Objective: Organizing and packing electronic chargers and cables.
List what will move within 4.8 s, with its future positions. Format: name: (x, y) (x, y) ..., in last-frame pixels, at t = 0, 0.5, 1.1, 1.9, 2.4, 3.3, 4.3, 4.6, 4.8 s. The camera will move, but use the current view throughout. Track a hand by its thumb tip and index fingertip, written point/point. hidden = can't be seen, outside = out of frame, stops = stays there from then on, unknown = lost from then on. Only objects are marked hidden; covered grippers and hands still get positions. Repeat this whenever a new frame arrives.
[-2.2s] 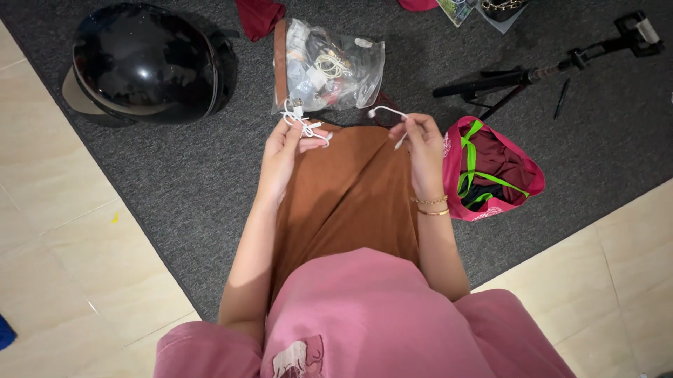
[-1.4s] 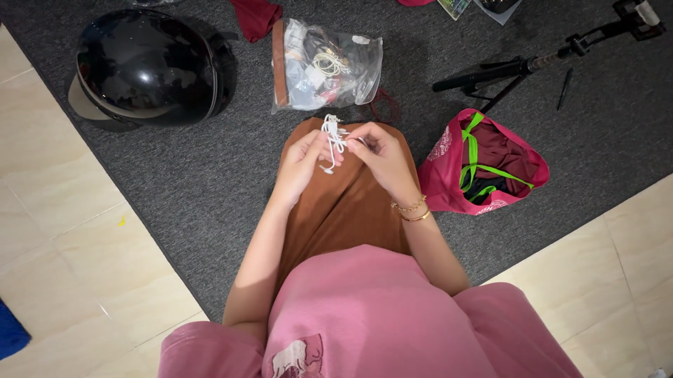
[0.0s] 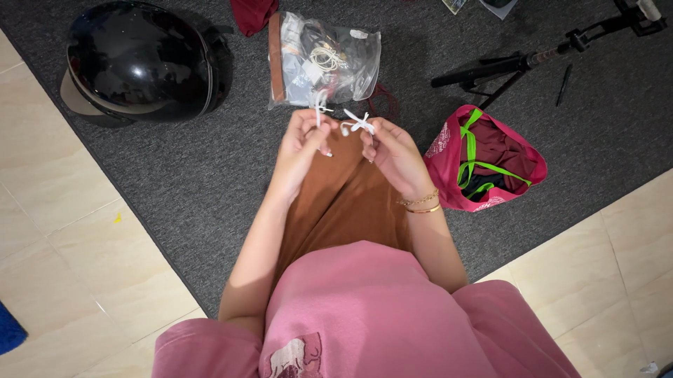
loose white charging cable: (357, 123) (343, 114) (339, 121) (347, 116) (325, 102) (335, 87) (340, 85) stops
small bundled white cable: (320, 111) (340, 134) (341, 138) (337, 151) (304, 128) (272, 113) (284, 119) (284, 119) (303, 120)
left hand: (325, 127)/(325, 120) (333, 125)/(340, 122) (338, 137)/(337, 131) (335, 145)/(339, 145) (298, 110)/(306, 111) (272, 100)/(273, 108) (280, 103)/(283, 113) (280, 103)/(285, 112) (283, 100)/(300, 105)
right hand: (377, 125)/(369, 129) (353, 142)/(352, 138) (358, 136)/(357, 135) (352, 128)/(350, 108) (345, 128)/(346, 131) (375, 108)/(362, 123) (386, 105)/(372, 116) (393, 104)/(382, 111) (391, 104)/(378, 113)

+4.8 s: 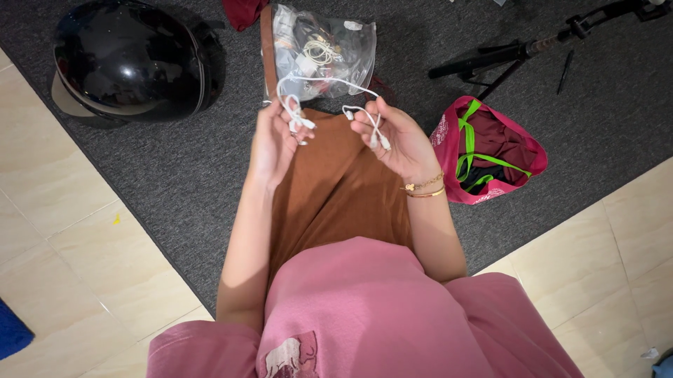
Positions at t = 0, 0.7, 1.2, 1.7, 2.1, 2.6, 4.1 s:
loose white charging cable: (336, 80) (355, 103) (357, 91) (346, 69) (331, 41) (333, 41) (329, 65)
small bundled white cable: (297, 120) (325, 147) (321, 137) (305, 114) (312, 73) (315, 65) (349, 105)
left hand: (276, 100)/(293, 105) (339, 127)/(350, 142) (320, 114)/(340, 118) (299, 95)/(311, 98) (302, 60)/(312, 66) (308, 51)/(318, 56) (353, 107)/(349, 102)
right hand: (387, 101)/(373, 110) (394, 95)/(376, 110) (392, 93)/(373, 107) (386, 75)/(377, 81) (350, 62)/(347, 55) (325, 57)/(328, 51) (364, 109)/(362, 98)

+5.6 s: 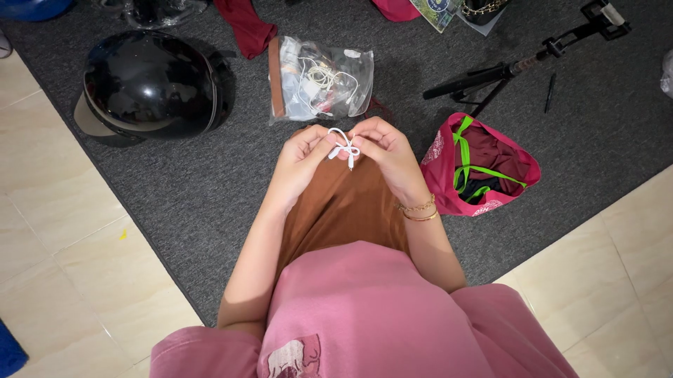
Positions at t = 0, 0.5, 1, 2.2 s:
small bundled white cable: (344, 147) (344, 143) (349, 154) (335, 129)
left hand: (333, 136)/(344, 143) (349, 151)/(346, 142) (354, 161)/(357, 155) (326, 127)/(332, 127)

